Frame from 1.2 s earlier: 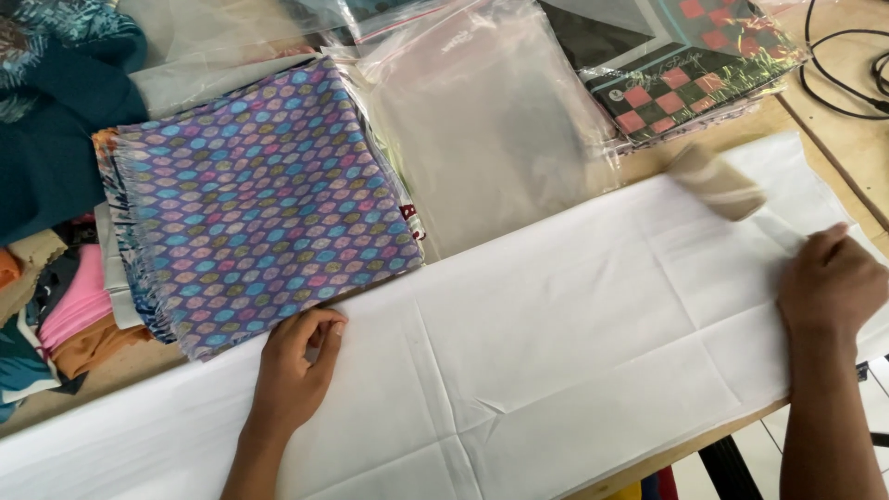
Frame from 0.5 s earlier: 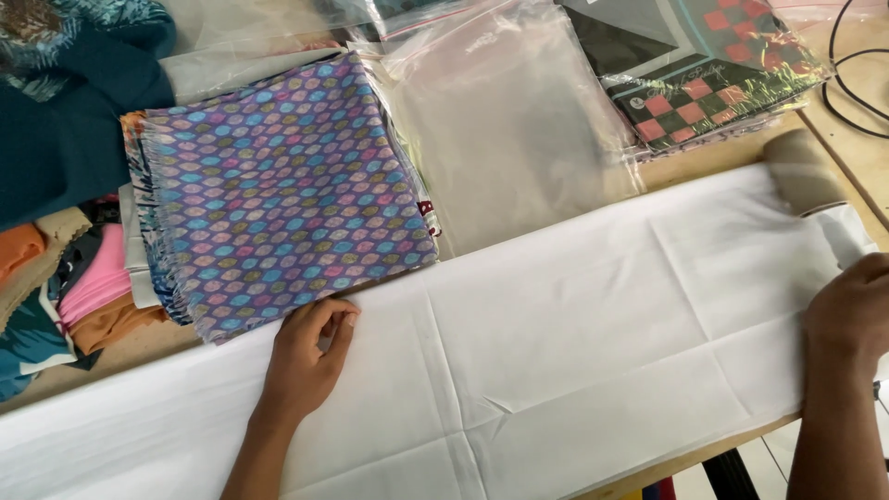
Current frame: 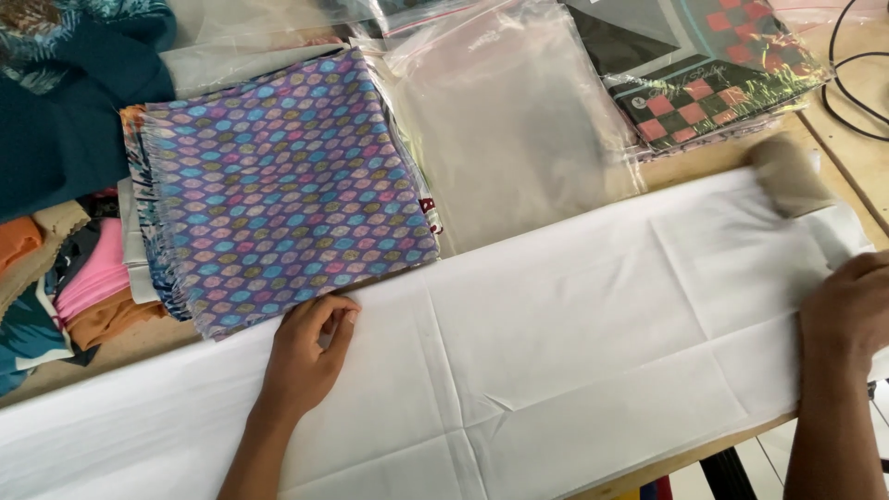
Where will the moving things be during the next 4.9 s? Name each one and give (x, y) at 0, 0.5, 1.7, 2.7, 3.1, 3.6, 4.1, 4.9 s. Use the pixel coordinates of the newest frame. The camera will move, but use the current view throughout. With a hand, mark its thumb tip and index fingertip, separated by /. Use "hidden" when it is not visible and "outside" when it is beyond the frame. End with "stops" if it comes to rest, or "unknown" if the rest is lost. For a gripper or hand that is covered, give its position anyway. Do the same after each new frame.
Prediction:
lint roller with brown roll and white handle: (797, 187) (788, 188) (822, 185) (777, 192) (764, 203) (773, 191) (775, 200) (823, 184)
right hand: (881, 254)/(854, 289) (888, 246)/(849, 290) (884, 265)/(863, 296) (871, 237)/(838, 287) (879, 248)/(831, 266) (882, 243)/(838, 264) (884, 245)/(833, 272) outside/(862, 289)

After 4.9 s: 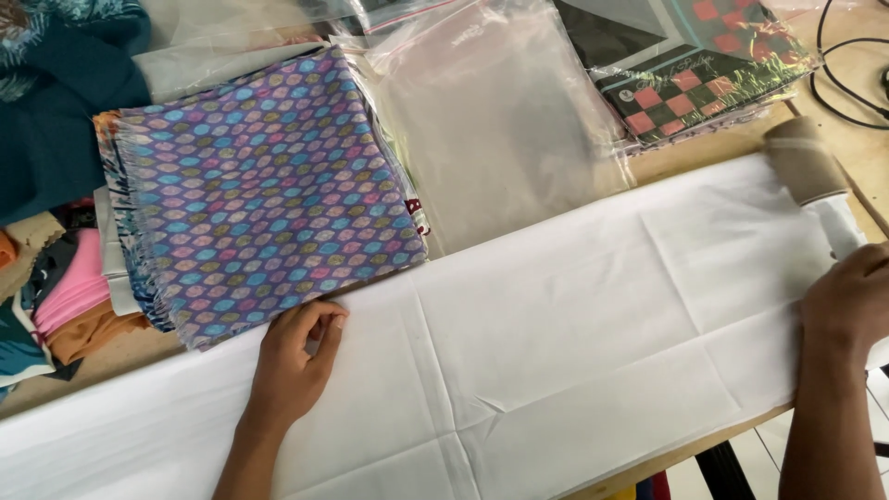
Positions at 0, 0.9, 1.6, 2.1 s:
lint roller with brown roll and white handle: (811, 174) (735, 217) (803, 173) (741, 221)
right hand: (885, 247)/(852, 278) (870, 241)/(841, 293) (828, 217)/(841, 261) (787, 277)/(809, 292)

